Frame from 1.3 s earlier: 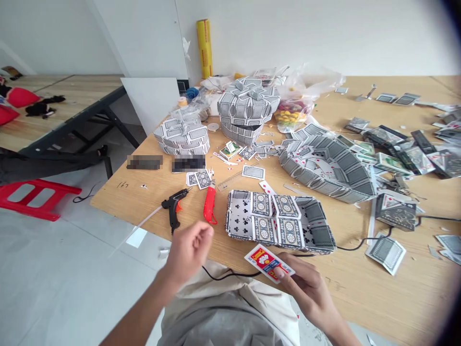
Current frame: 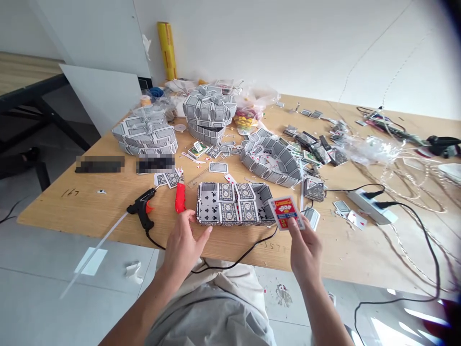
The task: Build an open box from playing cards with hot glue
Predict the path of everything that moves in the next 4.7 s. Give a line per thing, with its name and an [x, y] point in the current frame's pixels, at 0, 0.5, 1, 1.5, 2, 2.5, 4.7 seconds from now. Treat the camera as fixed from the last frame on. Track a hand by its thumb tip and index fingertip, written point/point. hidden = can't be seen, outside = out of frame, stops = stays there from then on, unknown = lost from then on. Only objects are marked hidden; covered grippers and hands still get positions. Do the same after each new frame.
red printed playing card: [286, 213] [275, 199] [266, 186] [223, 228] [219, 227] [225, 224] [217, 227]
rectangular open box of playing cards: [236, 204] [235, 194] [232, 184] stops
clear plastic ruler: [197, 177] hidden hidden hidden hidden hidden [176, 214]
ace of clubs playing card: [249, 211] [249, 199] [242, 188] stops
left hand: [208, 226]/[196, 214] [209, 213]/[197, 192] [205, 201]/[197, 182] [208, 220]/[208, 213] [186, 215]/[186, 221] [166, 203]/[161, 216] [180, 218]/[181, 210]
right hand: [286, 221]/[277, 216] [281, 200]/[270, 197] [271, 187]/[261, 187] [228, 226]/[223, 225] [219, 225]/[217, 223] [228, 221]/[225, 220] [220, 227]/[216, 222]

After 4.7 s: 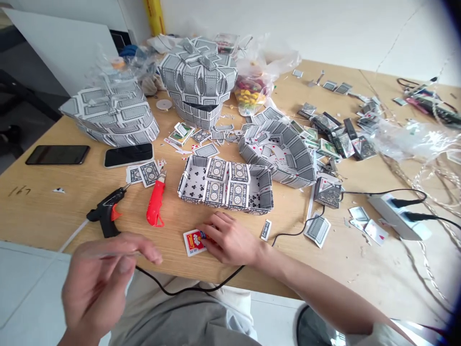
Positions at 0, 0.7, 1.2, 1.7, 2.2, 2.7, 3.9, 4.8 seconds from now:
clear plastic ruler: [115, 254] [140, 242] [156, 252] [151, 248] [157, 257] [137, 244] [138, 244] [139, 246]
left hand: [125, 256]/[126, 245] [175, 231]/[167, 248] [184, 237]/[174, 254] [180, 231]/[168, 249] [185, 237]/[174, 255] [171, 231]/[166, 248] [174, 228]/[170, 246] [177, 230]/[172, 247]

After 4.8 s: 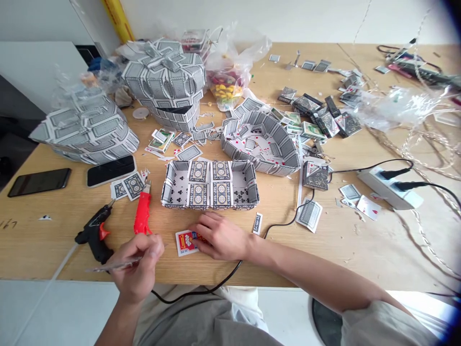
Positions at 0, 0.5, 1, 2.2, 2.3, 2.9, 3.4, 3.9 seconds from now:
clear plastic ruler: [119, 265] [122, 264] [120, 265] [205, 256] [199, 247] [203, 236] stops
ace of clubs playing card: [222, 194] [222, 194] [222, 194] [222, 194] [222, 194] [222, 192] [222, 212] [223, 209]
left hand: [157, 242]/[154, 260] [159, 242]/[155, 260] [157, 242]/[154, 258] [208, 265]/[206, 262] [212, 253]/[211, 246] [198, 214]/[205, 206] [204, 208]/[211, 201] [202, 218]/[202, 223]
right hand: [191, 244]/[191, 234] [191, 244]/[190, 234] [191, 243]/[192, 235] [213, 243]/[204, 238] [234, 232]/[225, 231] [224, 198]/[234, 175] [228, 223]/[220, 227] [238, 219]/[219, 214]

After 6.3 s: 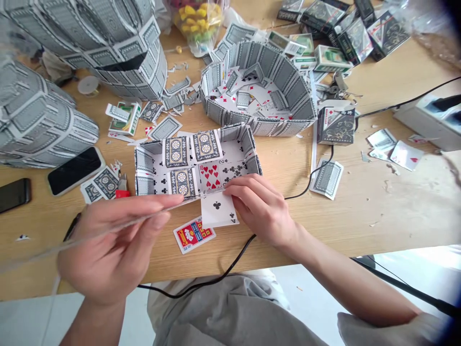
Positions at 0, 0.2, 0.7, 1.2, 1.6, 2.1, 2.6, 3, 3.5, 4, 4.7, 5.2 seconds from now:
rectangular open box of playing cards: [198, 165] [198, 164] [197, 166] [197, 164] [197, 161] [198, 161] [195, 169] [193, 174] [194, 174] [195, 170] stops
clear plastic ruler: hidden [95, 242] [119, 250] [142, 224] [184, 188] [172, 170] [136, 185] [177, 231] hidden hidden [184, 254] [184, 254]
ace of clubs playing card: [219, 209] [219, 209] [218, 208] [218, 207] [218, 206] [217, 202] [216, 204] [215, 197] [213, 188] [215, 206] [213, 203] [218, 191]
right hand: [234, 195]/[221, 196] [234, 194]/[222, 198] [232, 194]/[224, 199] [231, 194]/[226, 201] [233, 194]/[229, 202] [234, 195]/[224, 199] [228, 196]/[215, 199] [222, 195]/[219, 202] [218, 193]/[228, 206] [233, 198]/[214, 202] [231, 204]/[207, 205] [208, 196]/[206, 197]

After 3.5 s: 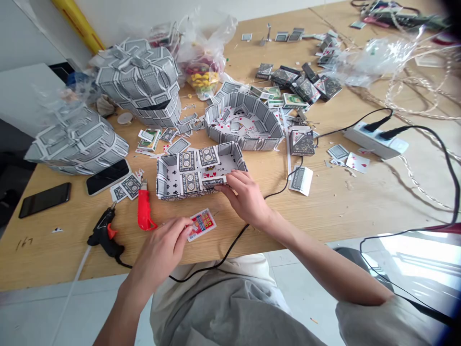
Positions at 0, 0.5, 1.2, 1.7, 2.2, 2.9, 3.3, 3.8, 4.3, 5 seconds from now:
ace of clubs playing card: [214, 182] [215, 197] [214, 196] [218, 186] [212, 181] [239, 170] [235, 168] stops
left hand: [189, 227]/[192, 229] [199, 193]/[206, 189] [199, 192]/[207, 194] [200, 193]/[206, 192] [206, 192]/[204, 193] [214, 189]/[210, 190] [210, 183]/[208, 187] [203, 184]/[205, 188] [201, 184]/[199, 188] [207, 186]/[202, 188]
right hand: [217, 185]/[225, 195] [229, 193]/[215, 194] [227, 197]/[210, 196] [211, 190]/[209, 190] [206, 186]/[210, 189] [230, 182]/[230, 180] [233, 179]/[233, 182] stops

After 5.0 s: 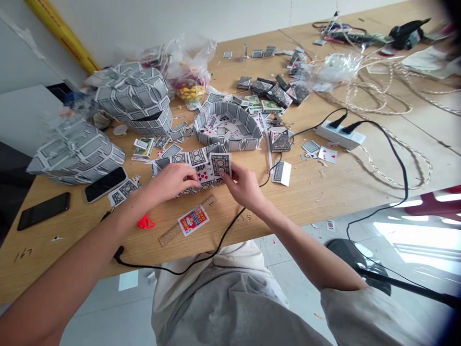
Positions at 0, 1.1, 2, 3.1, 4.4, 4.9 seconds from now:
ace of clubs playing card: [220, 164] [222, 164] [205, 226] [205, 242] stops
left hand: [199, 184]/[195, 185] [189, 178]/[187, 185] [202, 215]/[199, 227] [201, 227]/[198, 242] [201, 226]/[198, 241] [199, 224]/[193, 241]
right hand: [222, 173]/[223, 178] [222, 173]/[222, 177] [205, 206]/[206, 210] [210, 227]/[209, 230] [210, 228]/[212, 230] [203, 221]/[207, 230]

